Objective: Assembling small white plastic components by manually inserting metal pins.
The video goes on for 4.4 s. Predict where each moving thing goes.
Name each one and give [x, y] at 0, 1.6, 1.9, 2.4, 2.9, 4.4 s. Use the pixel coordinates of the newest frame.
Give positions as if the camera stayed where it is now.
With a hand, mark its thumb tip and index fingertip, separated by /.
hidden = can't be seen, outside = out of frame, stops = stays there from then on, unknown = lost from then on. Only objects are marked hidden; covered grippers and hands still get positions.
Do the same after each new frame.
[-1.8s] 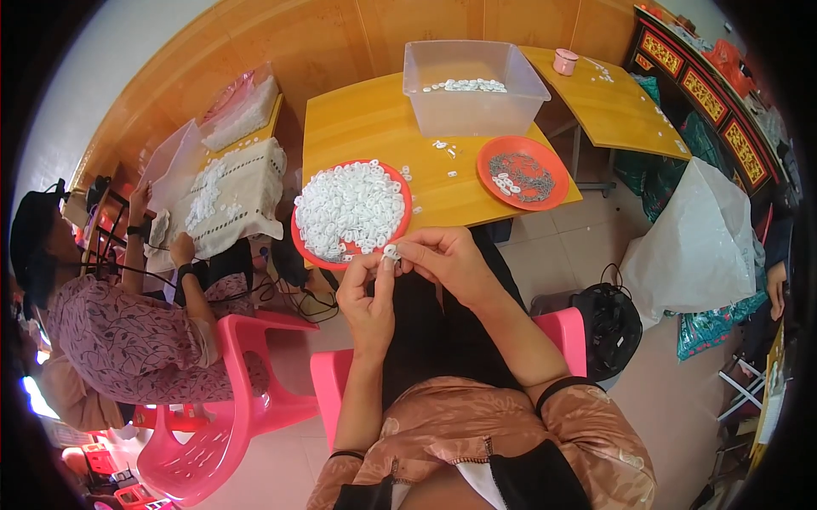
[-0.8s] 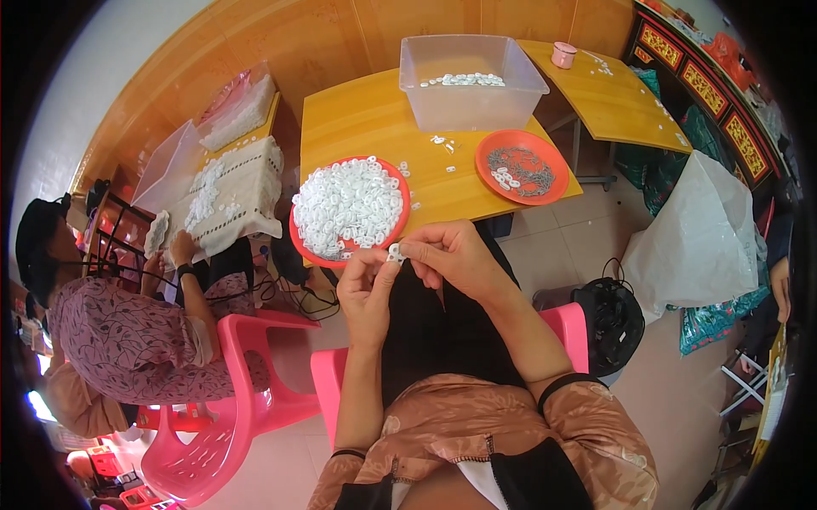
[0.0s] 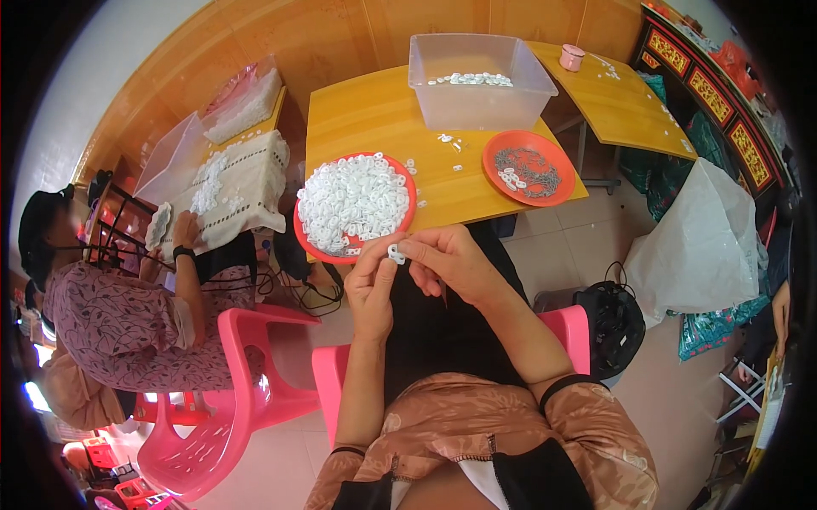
left hand: [391, 258]/[397, 239] [369, 259]/[381, 236] [319, 251]/[326, 233] [293, 255]/[302, 243] outside/[269, 499] [251, 438]/[284, 427]
right hand: [405, 245]/[402, 264] [384, 268]/[390, 253] [408, 300]/[422, 299] [402, 212]/[410, 234] [426, 303]/[440, 311] [454, 178]/[462, 167]

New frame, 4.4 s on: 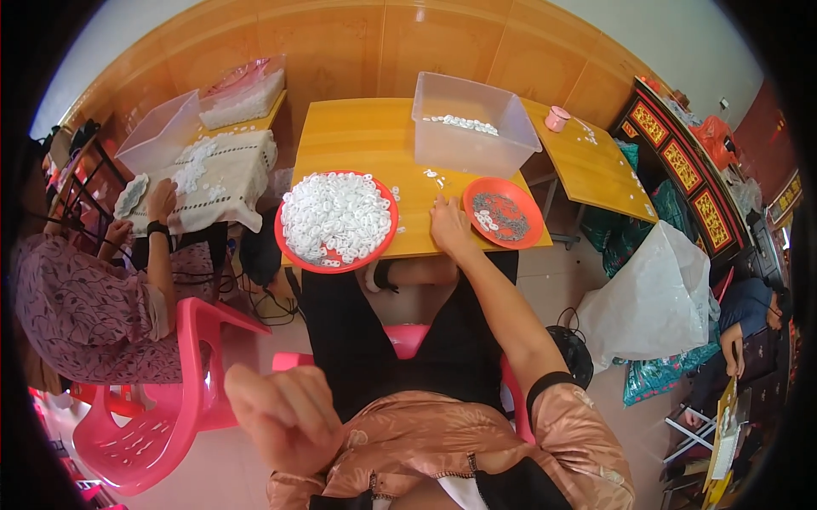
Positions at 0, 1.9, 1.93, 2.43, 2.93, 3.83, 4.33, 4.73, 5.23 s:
small white plastic insert: hidden hidden hidden hidden hidden hidden hidden [367, 264] [397, 274]
left hand: [241, 422]/[273, 415] [348, 287]/[351, 290] [348, 287]/[351, 290] [360, 292]/[364, 295] [369, 297]/[372, 301] [377, 300]/[378, 303] [372, 295]/[373, 296] [365, 267]/[370, 259] [393, 278]/[395, 261]
right hand: [432, 212]/[441, 203] [367, 252]/[366, 268] [364, 250]/[364, 267] [393, 231]/[409, 239] [362, 231]/[362, 227] [372, 235]/[371, 234] [365, 227]/[369, 228] [382, 234]/[377, 233] [416, 272]/[413, 257]

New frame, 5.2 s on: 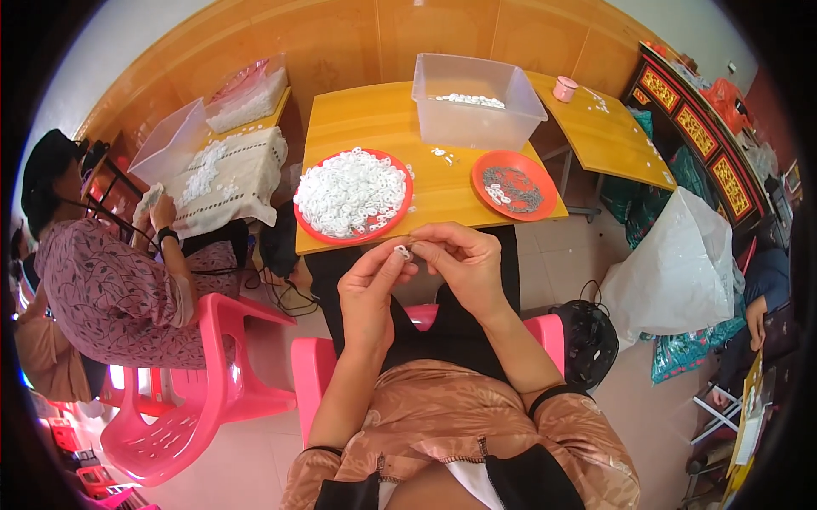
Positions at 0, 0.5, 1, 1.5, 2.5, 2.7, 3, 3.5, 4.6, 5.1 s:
small white plastic insert: [402, 251] [390, 249] [389, 249] [392, 251] [325, 233] [329, 234] [329, 235] [343, 236] [408, 251] [400, 250]
small white plastic ring piece: [411, 172] [411, 172] [411, 172] [411, 172] [411, 172] [411, 172] [415, 178] hidden [416, 244] [420, 235]
left hand: [398, 255]/[400, 238] [385, 254]/[388, 236] [386, 254]/[387, 236] [391, 257]/[391, 239] [321, 235]/[321, 221] [325, 237]/[325, 223] [326, 240]/[325, 225] [336, 240]/[339, 226] [403, 254]/[406, 243] [400, 251]/[402, 239]
right hand: [419, 247]/[415, 232] [412, 253]/[407, 229] [410, 253]/[407, 230] [415, 254]/[410, 227] [437, 194]/[434, 189] [425, 176]/[418, 170] [429, 184]/[420, 181] [436, 195]/[437, 195] [422, 246]/[419, 220] [427, 235]/[419, 220]

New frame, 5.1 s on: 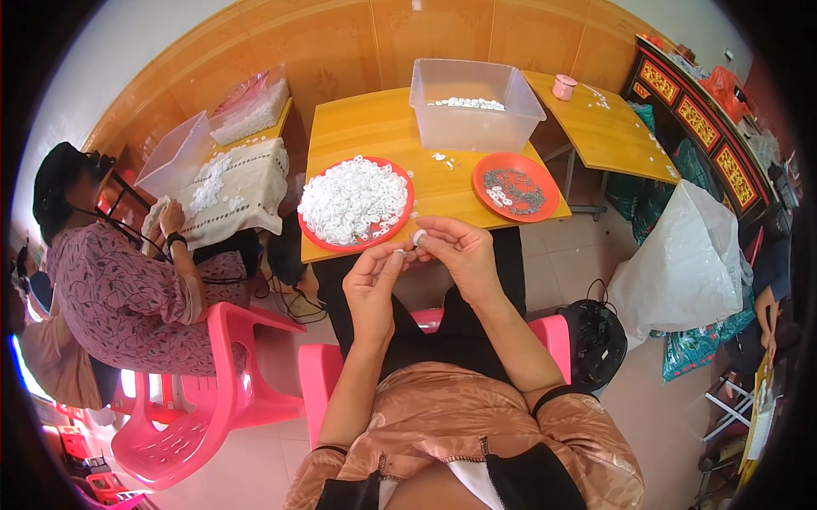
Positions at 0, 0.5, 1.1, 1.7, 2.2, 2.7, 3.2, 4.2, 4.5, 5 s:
small white plastic ring piece: [419, 237] [415, 239] [409, 244] [406, 248] [411, 251] [414, 252] [409, 259] [399, 254] [398, 256] [402, 263]
left hand: [399, 253]/[401, 242] [386, 250]/[389, 240] [391, 252]/[392, 239] [399, 256]/[398, 242] [406, 260]/[401, 256] [407, 260]/[403, 247] [407, 265]/[412, 243] [390, 257]/[395, 240] [383, 259]/[392, 237] [387, 264]/[401, 244]
right hand: [425, 237]/[418, 223] [423, 242]/[414, 226] [418, 245]/[410, 232] [417, 251]/[408, 240] [422, 254]/[413, 242] [426, 249]/[424, 236] [420, 255]/[436, 246] [406, 261]/[400, 265] [399, 275]/[402, 248] [395, 279]/[407, 248]

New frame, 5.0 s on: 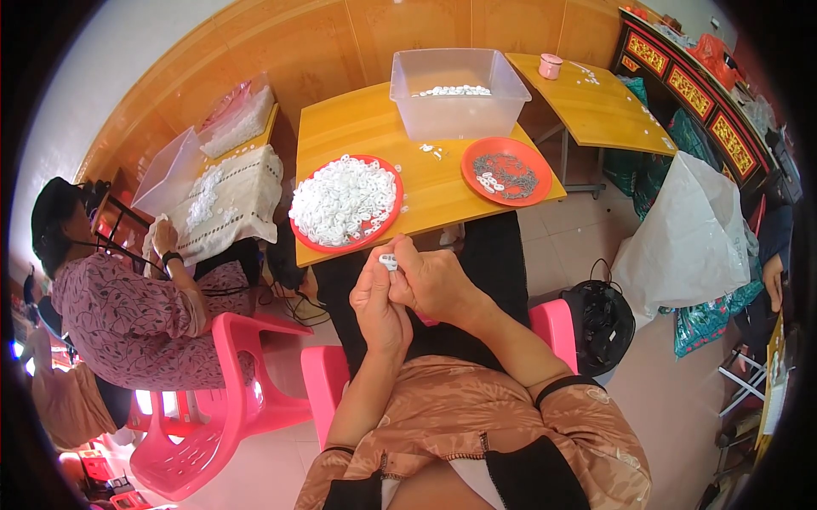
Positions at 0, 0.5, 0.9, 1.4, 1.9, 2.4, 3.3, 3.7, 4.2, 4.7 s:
small white plastic ring piece: [388, 261] [384, 254] [415, 136] [443, 44] hidden hidden hidden hidden hidden hidden
small white plastic insert: [405, 209] [405, 209] [405, 209] [405, 209] [405, 209] hidden hidden hidden hidden [364, 231]
left hand: [376, 263]/[389, 241] [370, 255]/[385, 236] [335, 250]/[348, 235] [345, 249]/[356, 238] [324, 248]/[332, 236] [359, 245]/[366, 238] [345, 242]/[352, 234] [315, 245]/[321, 238] [339, 237]/[341, 229] [356, 233]/[360, 224]
right hand: [386, 277]/[395, 245] [383, 269]/[391, 246] [410, 282]/[426, 280] [429, 127]/[430, 123] [414, 202]/[412, 196] [427, 230]/[430, 223] [383, 219]/[384, 216] [372, 221]/[376, 217] [377, 217]/[383, 214] [377, 212]/[384, 211]

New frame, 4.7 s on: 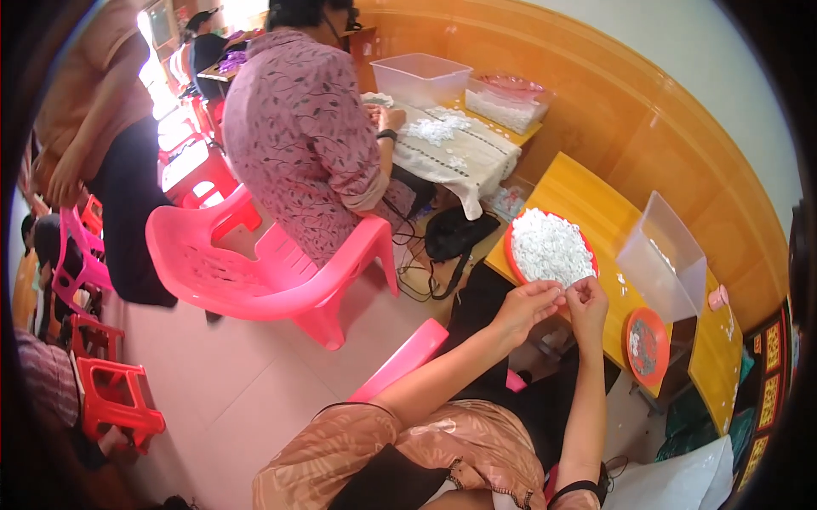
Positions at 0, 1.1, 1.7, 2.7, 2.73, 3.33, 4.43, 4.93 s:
small white plastic insert: [562, 295] [594, 326] [595, 328] [594, 331] [595, 330] [589, 328] [585, 316] [555, 273]
left hand: [554, 290]/[559, 286] [572, 324]/[576, 312] [573, 325]/[577, 313] [573, 326]/[577, 315] [572, 326]/[577, 315] [568, 321]/[571, 314] [562, 309]/[565, 300] [529, 264]/[532, 255]
right hand: [570, 288]/[573, 292] [591, 338]/[604, 323] [591, 336]/[607, 326] [587, 336]/[600, 340] [587, 335]/[599, 340] [586, 338]/[593, 339] [595, 329]/[592, 322] [601, 332]/[601, 331]

